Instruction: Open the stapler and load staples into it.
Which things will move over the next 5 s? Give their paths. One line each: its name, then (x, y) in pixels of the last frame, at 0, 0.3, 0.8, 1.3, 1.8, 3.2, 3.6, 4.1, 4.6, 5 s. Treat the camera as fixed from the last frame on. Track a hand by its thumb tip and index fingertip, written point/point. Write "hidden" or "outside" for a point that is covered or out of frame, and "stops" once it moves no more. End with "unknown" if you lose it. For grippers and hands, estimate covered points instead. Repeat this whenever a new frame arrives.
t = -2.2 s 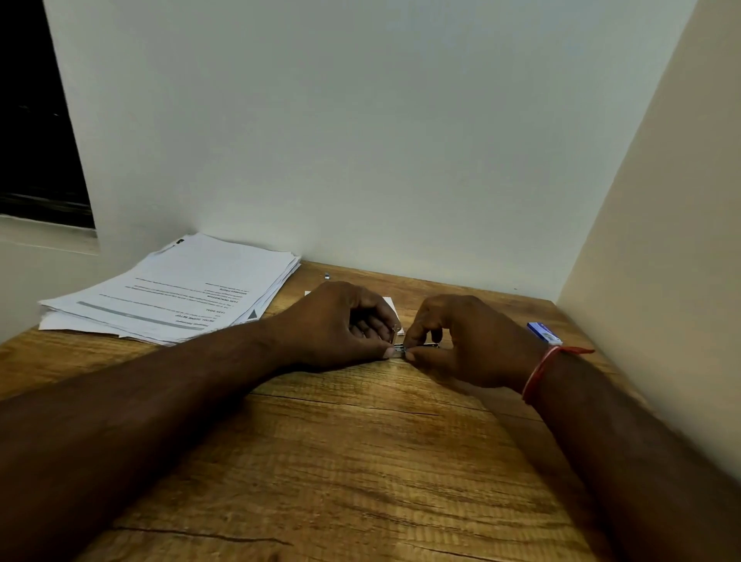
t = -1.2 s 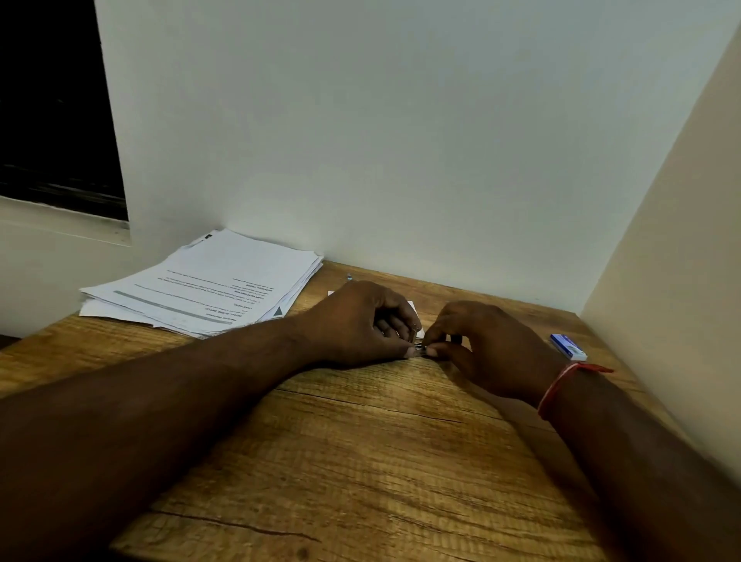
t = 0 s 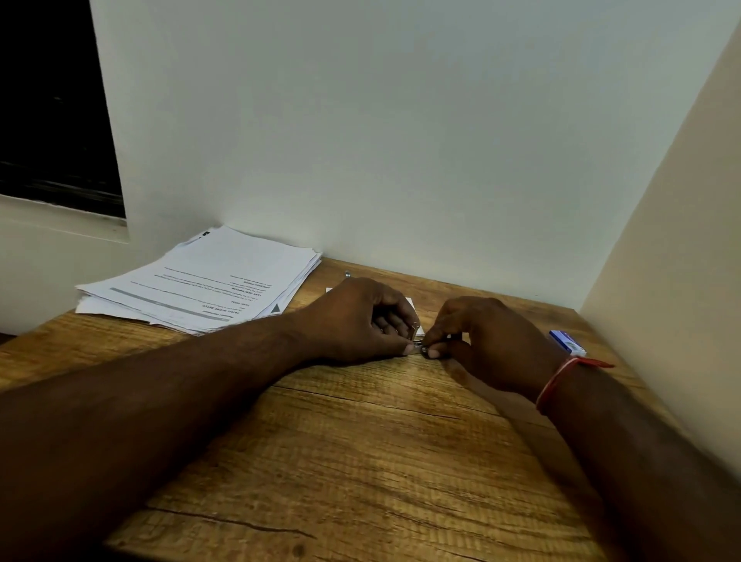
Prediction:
right hand: (429, 347)/(420, 344) (430, 338)/(420, 340) (431, 354)/(423, 346) (439, 353)/(432, 348) (434, 362)/(434, 362) (439, 348)/(440, 337) (438, 348)/(431, 340) (436, 351)/(429, 342) (464, 334)/(444, 330) (454, 347)/(431, 345)

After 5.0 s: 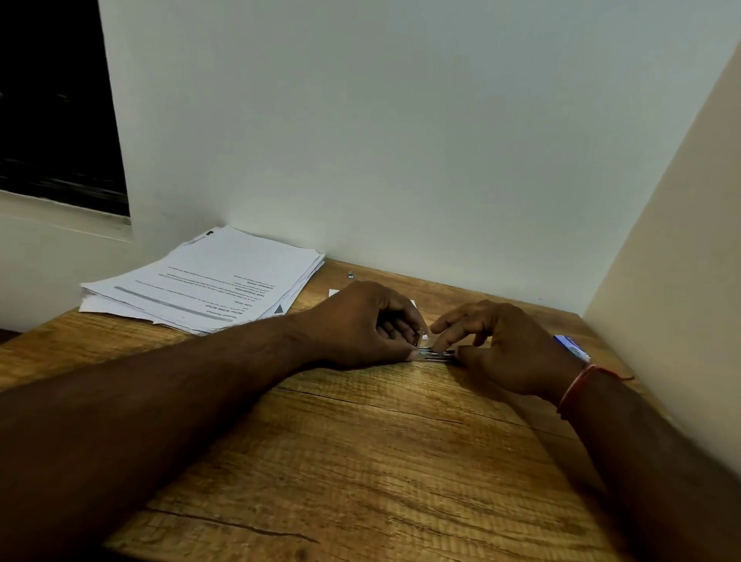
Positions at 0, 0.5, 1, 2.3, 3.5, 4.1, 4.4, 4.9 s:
small blue and metal stapler: (428, 356) (430, 354) (430, 354) (430, 354) (429, 350) (435, 352) (443, 358) (420, 359)
left hand: (412, 352)/(420, 332) (411, 351)/(421, 331) (413, 354)/(425, 312) (414, 355)/(425, 319) (418, 373)/(421, 334) (421, 377)/(417, 349) (426, 377)/(415, 354) (429, 388)/(420, 340)
right hand: (457, 351)/(434, 348) (472, 349)/(457, 343) (449, 341)/(419, 320) (444, 360)/(436, 346) (435, 341)/(432, 317) (441, 336)/(438, 335) (447, 315)/(426, 328) (432, 376)/(417, 349)

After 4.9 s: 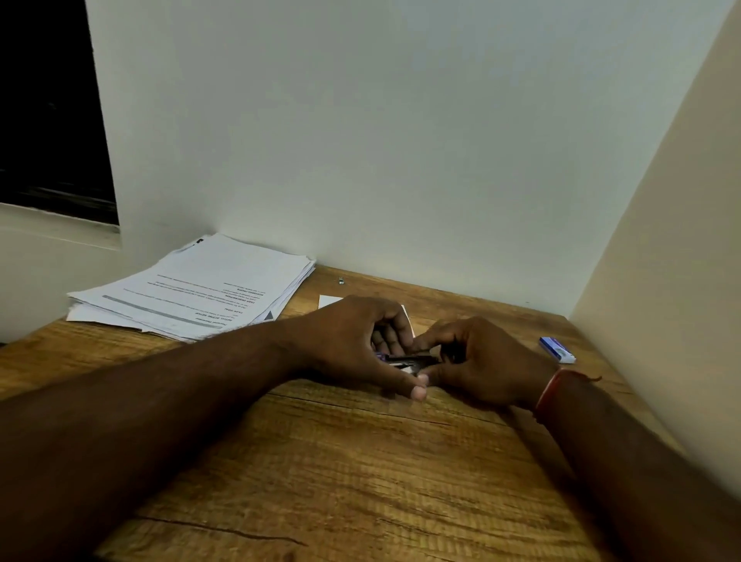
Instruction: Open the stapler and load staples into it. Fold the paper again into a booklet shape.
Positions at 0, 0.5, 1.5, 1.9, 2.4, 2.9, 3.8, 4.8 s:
small blue and metal stapler: (409, 363) (407, 339) (412, 337) (415, 338) (411, 336) (400, 341) (482, 307) (481, 323)
folded white paper: (364, 305) (364, 305) (364, 305) (364, 305) (364, 305) (364, 305) (364, 305) (375, 340)
left hand: (418, 391)/(409, 344) (405, 350)/(392, 341) (403, 328)/(402, 353) (403, 328)/(408, 346) (412, 322)/(403, 341) (403, 323)/(397, 351) (355, 302)/(339, 285) (367, 329)/(350, 311)
right hand: (421, 380)/(407, 353) (426, 346)/(427, 344) (407, 342)/(412, 349) (406, 343)/(413, 347) (404, 349)/(413, 335) (398, 355)/(406, 336) (474, 309)/(481, 319) (441, 313)/(456, 294)

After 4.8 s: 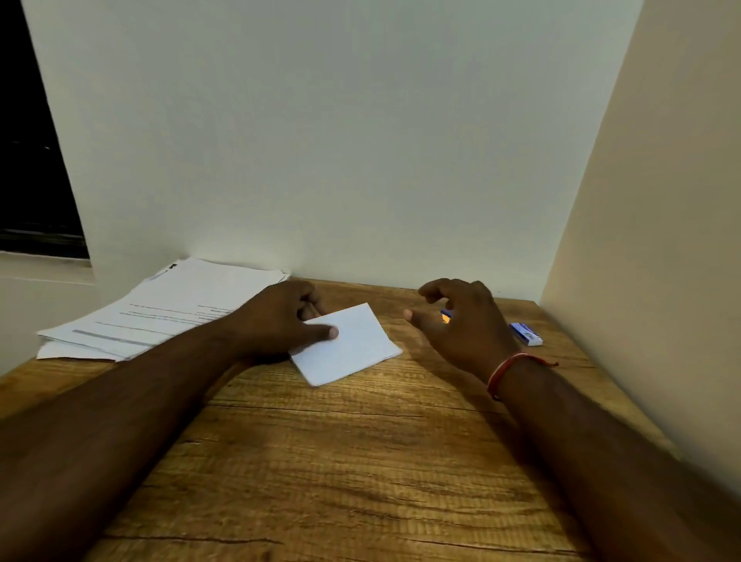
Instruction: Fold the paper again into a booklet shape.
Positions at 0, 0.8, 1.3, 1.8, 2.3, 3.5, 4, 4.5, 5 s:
folded white paper: (346, 344) (368, 297) (374, 285) (378, 275) (376, 269) (369, 301) (358, 292) (367, 304) (354, 314)
left hand: (339, 335)/(322, 320) (349, 297)/(346, 295) (343, 294)/(340, 290) (351, 285)/(349, 294) (350, 274)/(350, 292) (360, 288)/(346, 271) (360, 280)/(363, 272) (376, 287)/(380, 286) (374, 297)/(385, 307)
right hand: (408, 312)/(422, 292) (413, 299)/(410, 301) (414, 297)/(413, 297) (414, 292)/(411, 296) (410, 292)/(411, 297) (388, 310)/(396, 296) (396, 291)/(394, 284) (400, 292)/(397, 282) (396, 299)/(384, 281)

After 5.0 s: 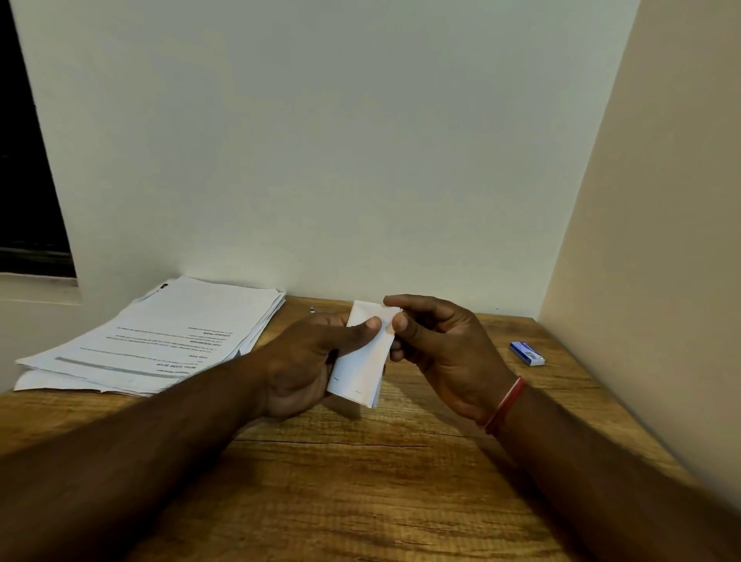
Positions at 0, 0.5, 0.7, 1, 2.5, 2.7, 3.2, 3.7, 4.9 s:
folded white paper: (364, 353) (353, 365) (354, 360) (354, 361) (374, 341) (367, 339) (373, 347) (391, 345) (370, 413)
left hand: (376, 321)/(386, 329) (378, 326)/(387, 333) (377, 322)/(388, 324) (376, 322)/(391, 322) (368, 308)/(366, 308) (361, 307)/(360, 307) (374, 320)/(377, 317) (378, 318)/(374, 317) (354, 368)/(360, 364)
right hand: (399, 323)/(386, 303) (394, 331)/(380, 314) (392, 334)/(379, 309) (394, 329)/(379, 311) (413, 312)/(410, 317) (403, 312)/(403, 318) (382, 329)/(389, 328) (393, 319)/(397, 318) (392, 381)/(393, 384)

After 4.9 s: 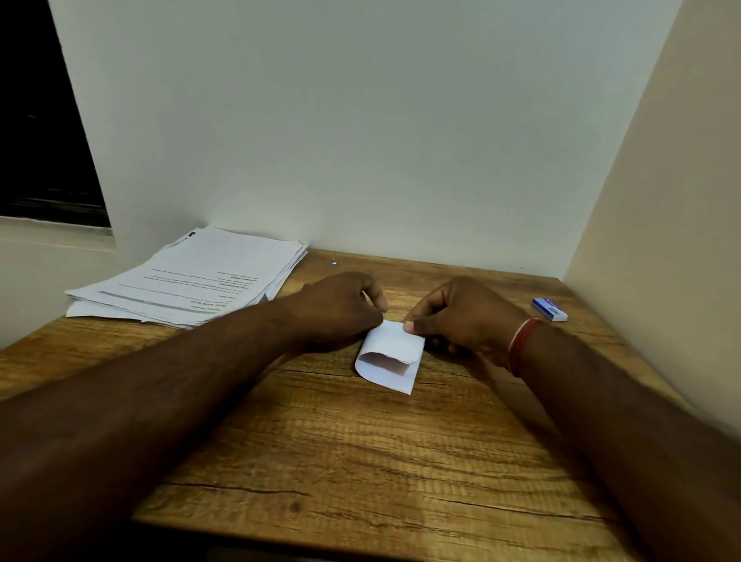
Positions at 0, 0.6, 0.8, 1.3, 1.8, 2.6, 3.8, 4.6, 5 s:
folded white paper: (390, 356) (400, 364) (399, 363) (395, 364) (397, 362) (404, 352) (391, 295) (390, 273) (389, 270)
left hand: (376, 313)/(382, 310) (392, 321)/(384, 321) (388, 328)/(382, 321) (385, 356)/(385, 329) (376, 378)/(387, 325) (392, 290)/(394, 280) (381, 278)/(392, 278) (382, 291)/(384, 264) (378, 274)/(374, 262)
right hand: (413, 326)/(414, 329) (416, 334)/(407, 333) (415, 333)/(406, 334) (411, 336)/(406, 334) (388, 370)/(406, 334) (397, 330)/(408, 314) (431, 250)/(396, 280) (447, 245)/(417, 271) (411, 299)/(412, 276)

